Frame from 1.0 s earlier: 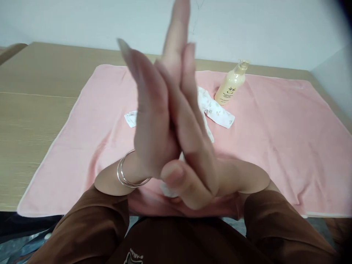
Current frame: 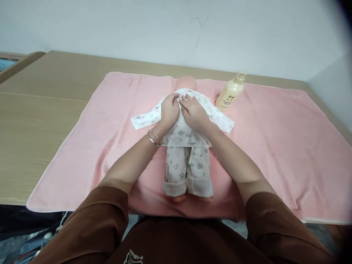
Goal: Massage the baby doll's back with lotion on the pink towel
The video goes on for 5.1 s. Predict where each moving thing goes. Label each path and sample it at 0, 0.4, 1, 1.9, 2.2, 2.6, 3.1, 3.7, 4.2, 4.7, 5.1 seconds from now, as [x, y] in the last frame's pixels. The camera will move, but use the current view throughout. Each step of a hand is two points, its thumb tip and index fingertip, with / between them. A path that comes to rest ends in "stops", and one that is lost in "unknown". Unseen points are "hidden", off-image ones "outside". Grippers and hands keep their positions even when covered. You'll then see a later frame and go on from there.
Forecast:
left hand: [173, 100]/[181, 96] [177, 101]/[183, 97] [181, 98]/[185, 97] [182, 103]/[182, 100] [185, 105]/[181, 97] [183, 102]/[180, 103] [185, 102]/[182, 100] [185, 103]/[182, 100] [182, 104]/[183, 101] [182, 102]/[182, 103] [186, 108]/[184, 100]
right hand: [183, 108]/[176, 100] [183, 109]/[179, 98] [180, 106]/[177, 100] [189, 105]/[192, 101] [190, 101]/[190, 103] [188, 106]/[189, 110] [189, 100]/[193, 104] [189, 101]/[194, 101] [188, 107]/[189, 104] [188, 106]/[189, 104] [190, 101]/[191, 100]

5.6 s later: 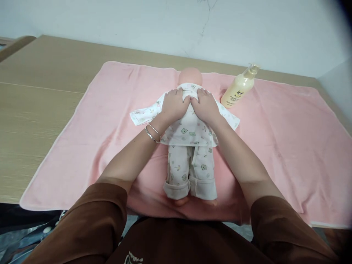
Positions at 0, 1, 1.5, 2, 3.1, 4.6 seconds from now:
left hand: [187, 96]/[185, 94] [185, 97]/[185, 98] [184, 97]/[185, 100] [185, 101]/[188, 100] [144, 56]/[149, 38] [229, 43]/[233, 58]
right hand: [192, 98]/[193, 93] [191, 102]/[194, 99] [189, 102]/[188, 98] [192, 100]/[193, 95] [184, 102]/[182, 90] [239, 75]/[247, 53]

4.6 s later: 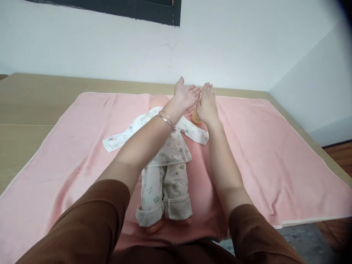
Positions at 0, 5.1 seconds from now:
left hand: [184, 78]/[193, 85] [44, 94]/[79, 57]
right hand: [198, 99]/[201, 83] [106, 196]/[56, 165]

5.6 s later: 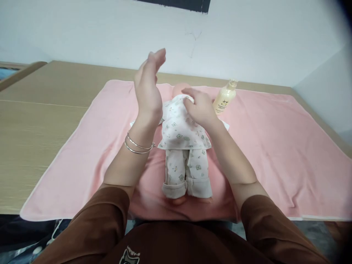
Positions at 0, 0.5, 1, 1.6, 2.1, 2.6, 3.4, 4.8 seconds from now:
left hand: [150, 50]/[166, 51] [155, 54]/[166, 62] [152, 61]/[159, 63] [170, 73]/[176, 73] [168, 75]/[174, 77] [168, 88]/[173, 88] [181, 104]/[176, 106] unknown
right hand: [188, 98]/[179, 91] [180, 110]/[182, 100] [180, 110]/[184, 100] [180, 114]/[185, 103] [179, 115]/[182, 103] [177, 118]/[174, 107] [186, 109]/[187, 105] [188, 106]/[189, 108]

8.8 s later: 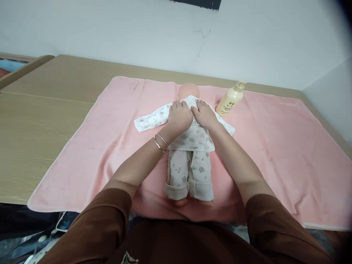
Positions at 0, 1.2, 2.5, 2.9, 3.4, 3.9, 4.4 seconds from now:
left hand: [189, 110]/[185, 104] [188, 110]/[186, 106] [184, 105]/[186, 103] [182, 106]/[189, 103] [178, 100]/[184, 97] [171, 85]/[176, 83] [170, 83]/[175, 77]
right hand: [193, 106]/[196, 102] [192, 109]/[194, 103] [189, 115]/[189, 103] [191, 112]/[191, 102] [193, 106]/[192, 100] [185, 112]/[183, 102] [185, 110]/[182, 101]

